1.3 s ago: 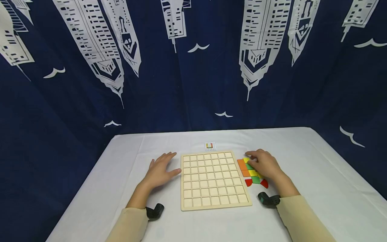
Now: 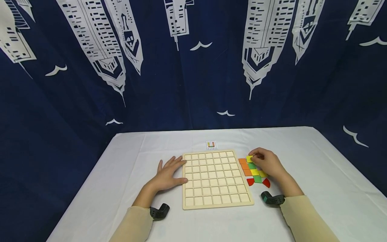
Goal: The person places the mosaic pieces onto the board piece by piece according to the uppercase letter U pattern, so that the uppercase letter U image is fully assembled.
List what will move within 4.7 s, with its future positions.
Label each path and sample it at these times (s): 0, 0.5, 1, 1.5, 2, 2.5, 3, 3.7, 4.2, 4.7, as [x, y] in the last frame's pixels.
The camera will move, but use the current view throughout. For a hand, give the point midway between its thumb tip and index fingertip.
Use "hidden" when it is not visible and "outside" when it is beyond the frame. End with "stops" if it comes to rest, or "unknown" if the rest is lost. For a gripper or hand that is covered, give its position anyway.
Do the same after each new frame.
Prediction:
yellow square tile: [250, 159] [252, 153] [246, 153] [233, 152] [217, 153] [204, 156] [199, 161] [197, 162] stops
right hand: [255, 156] [258, 150] [251, 150] [238, 151] [222, 152] [209, 155] [203, 159] [202, 162] stops

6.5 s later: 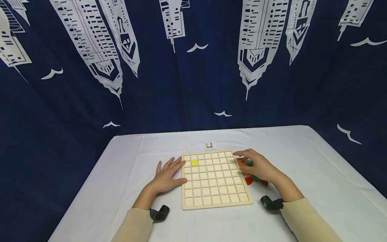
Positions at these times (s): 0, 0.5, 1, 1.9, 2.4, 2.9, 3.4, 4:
yellow square tile: [260, 172] [260, 172] [260, 172] [260, 171] [260, 171] [259, 168] [255, 165] [242, 164]
right hand: [241, 162] [252, 161] [257, 168] [258, 171] [258, 171] [257, 169] [255, 165] [243, 164]

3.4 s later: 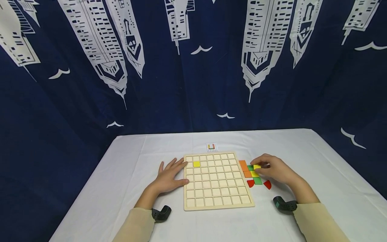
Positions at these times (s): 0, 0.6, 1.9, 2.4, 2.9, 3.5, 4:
yellow square tile: [257, 167] [245, 166] [215, 166] [207, 167] [200, 169] [198, 170] [197, 171]
right hand: [257, 168] [245, 166] [218, 167] [210, 169] [204, 171] stops

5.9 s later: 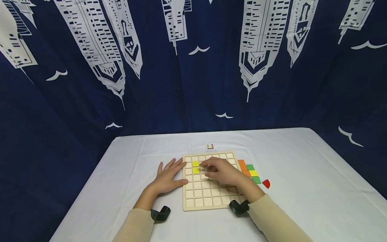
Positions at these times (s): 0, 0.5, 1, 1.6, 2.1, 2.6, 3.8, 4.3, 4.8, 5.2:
right hand: [207, 170] [222, 164] [235, 158] [248, 158] [253, 163] [254, 166] [259, 173] stops

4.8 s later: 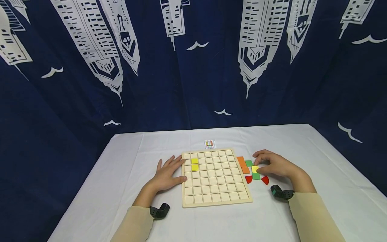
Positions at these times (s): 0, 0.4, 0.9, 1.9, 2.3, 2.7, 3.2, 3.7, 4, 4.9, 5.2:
yellow square tile: [255, 169] [255, 170] [250, 165] [233, 163] [225, 164] [219, 163] [209, 167] [201, 172] [199, 172] [196, 174] [196, 175]
right hand: [260, 169] [259, 168] [255, 163] [239, 163] [230, 163] [224, 163] [214, 166] [205, 171] [204, 173] [201, 175] [202, 175]

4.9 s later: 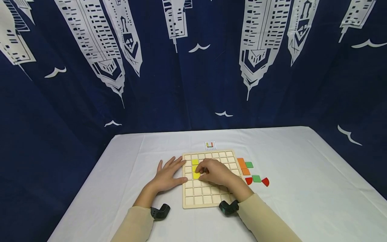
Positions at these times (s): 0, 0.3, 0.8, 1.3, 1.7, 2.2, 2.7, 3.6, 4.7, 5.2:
red quarter-circle tile: [249, 181] [249, 181] [249, 181] [249, 181] [249, 181] [249, 181] [249, 181] [249, 181] [246, 176] [237, 174]
right hand: [202, 176] [202, 176] [205, 178] [219, 173] [232, 173] [244, 175] [251, 179] [252, 181] [249, 177] [239, 177]

